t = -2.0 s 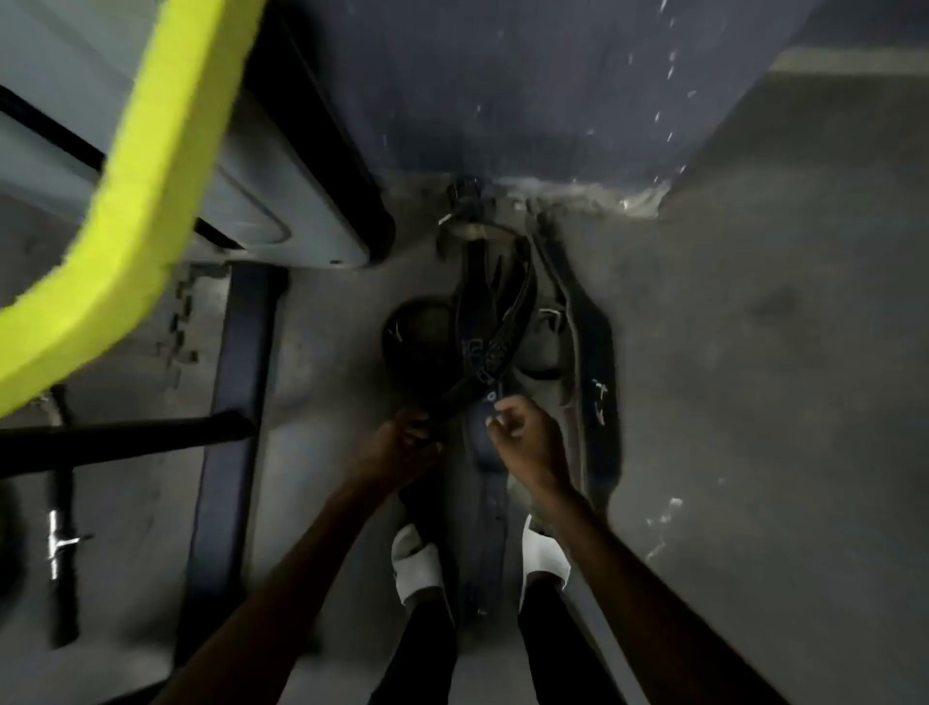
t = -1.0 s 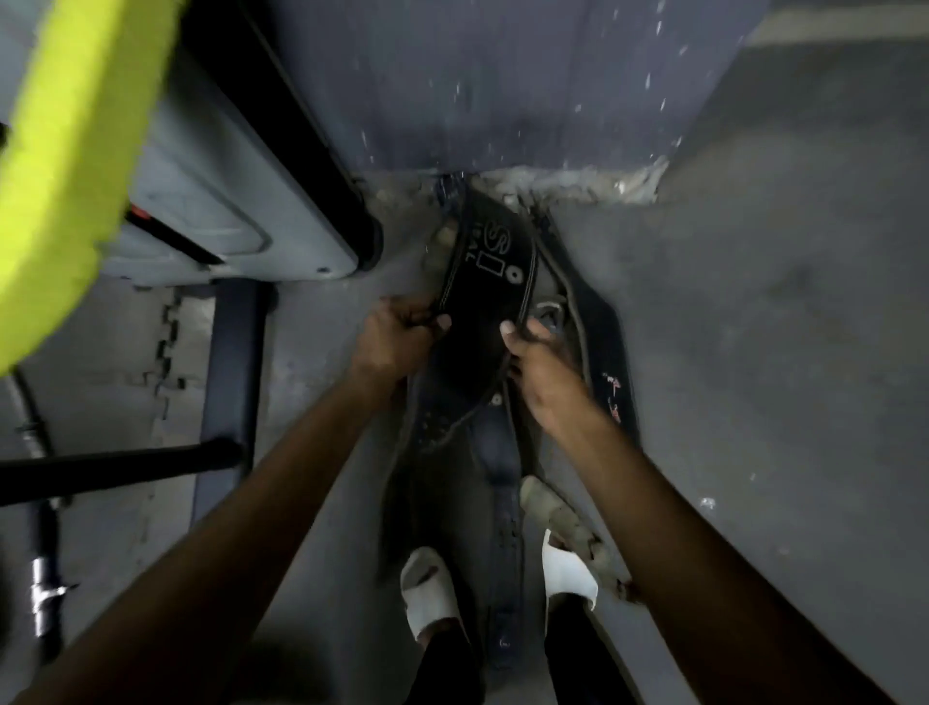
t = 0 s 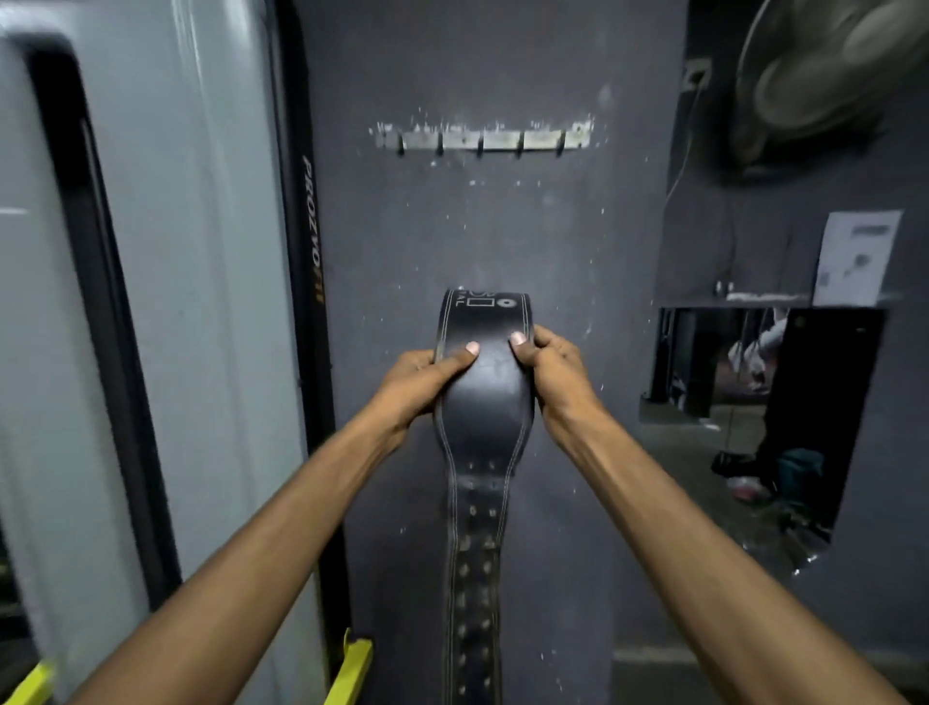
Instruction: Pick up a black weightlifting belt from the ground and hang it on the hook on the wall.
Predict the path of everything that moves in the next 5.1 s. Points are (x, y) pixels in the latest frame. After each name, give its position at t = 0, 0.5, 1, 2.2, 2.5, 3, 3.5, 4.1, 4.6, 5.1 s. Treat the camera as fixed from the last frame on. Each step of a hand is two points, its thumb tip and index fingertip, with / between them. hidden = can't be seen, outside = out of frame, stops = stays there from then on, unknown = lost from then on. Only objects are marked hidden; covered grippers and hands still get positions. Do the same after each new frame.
black USI weightlifting belt: (485, 327) (506, 114) (484, 77) (476, 225) (483, 287) (494, 362) (515, 414) (477, 386) (464, 374) (491, 350)
left hand: (476, 350)/(480, 369) (494, 343)/(480, 352) (465, 24)/(472, 41) (460, 127)/(458, 143) (482, 172)/(482, 161) (490, 133)/(483, 147) (519, 172)/(515, 195) (474, 240)/(482, 238) (445, 180)/(465, 208) (490, 204)/(502, 213)
right hand: (508, 343)/(495, 333) (541, 116)/(524, 121) (524, 115)/(509, 100) (513, 164)/(508, 166) (522, 129)/(520, 137) (533, 167)/(521, 173) (530, 209)/(518, 204) (490, 196)/(494, 213) (478, 243)/(476, 250) (522, 204)/(518, 214)

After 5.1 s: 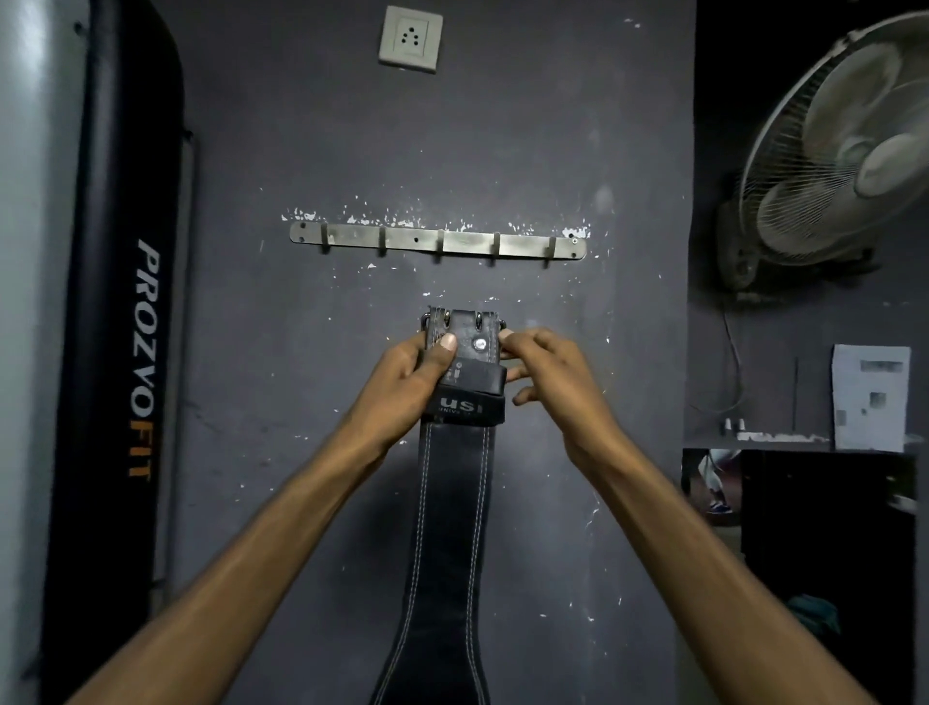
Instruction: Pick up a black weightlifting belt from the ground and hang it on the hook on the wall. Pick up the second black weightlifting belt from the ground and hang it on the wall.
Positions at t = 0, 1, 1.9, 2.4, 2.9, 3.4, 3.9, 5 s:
black USI weightlifting belt: (443, 611) (646, 450) (645, 482) (905, 118) stops
left hand: (449, 333)/(470, 346) (565, 294)/(543, 306) (556, 292)/(532, 293) (504, 428)/(484, 399) outside outside unknown
right hand: (505, 334)/(496, 349) (584, 305)/(586, 271) (578, 295)/(585, 253) (561, 402)/(570, 357) outside outside unknown

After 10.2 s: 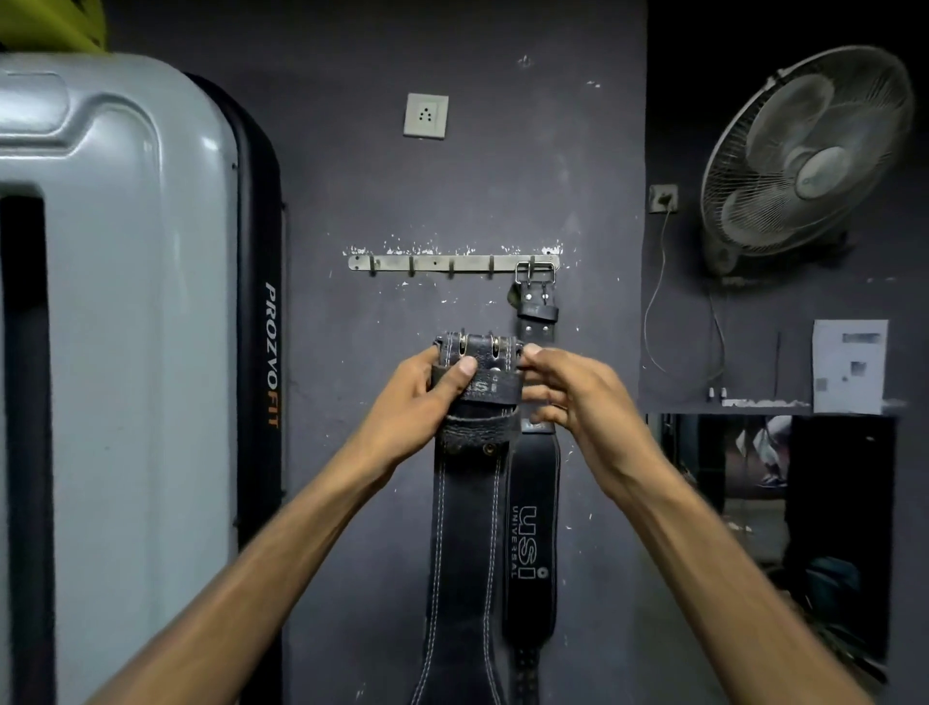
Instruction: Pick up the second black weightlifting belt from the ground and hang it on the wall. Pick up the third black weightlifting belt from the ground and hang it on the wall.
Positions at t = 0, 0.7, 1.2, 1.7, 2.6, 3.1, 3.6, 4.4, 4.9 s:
black USI weightlifting belt: (464, 611) (460, 529) (497, 459) (473, 470) (478, 535) stops
left hand: (473, 359)/(483, 361) (477, 343)/(471, 327) (501, 271)/(496, 268) (494, 292)/(481, 294) (458, 476)/(453, 454) outside outside outside outside
right hand: (524, 351)/(509, 366) (506, 334)/(520, 338) (515, 281)/(523, 258) (503, 303)/(509, 293) (481, 456)/(491, 430) outside outside outside outside

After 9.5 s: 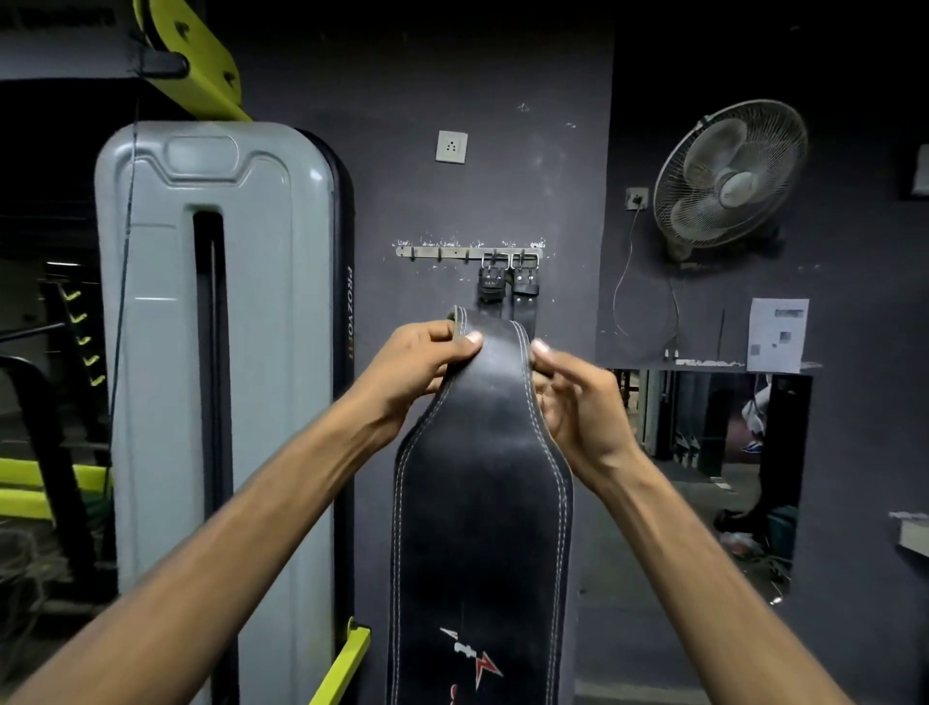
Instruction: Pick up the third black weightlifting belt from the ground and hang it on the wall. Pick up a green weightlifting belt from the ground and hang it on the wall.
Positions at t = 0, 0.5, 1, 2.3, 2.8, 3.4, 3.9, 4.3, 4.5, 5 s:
wide black weightlifting belt with red logo: (479, 618) (493, 611) (484, 570) (441, 444) (465, 394) (452, 419) (450, 431) stops
left hand: (482, 340)/(486, 353) (495, 318)/(508, 364) (515, 347)/(525, 363) (452, 312)/(447, 298) (462, 256)/(459, 258) (462, 290)/(454, 270) (429, 358)/(426, 341) (410, 481)/(407, 467) (407, 566)/(406, 556) outside
right hand: (525, 348)/(505, 365) (523, 378)/(518, 372) (555, 328)/(549, 331) (461, 320)/(483, 301) (473, 262)/(487, 246) (469, 294)/(478, 276) (450, 357)/(457, 341) (445, 473)/(448, 458) (456, 551)/(455, 544) outside

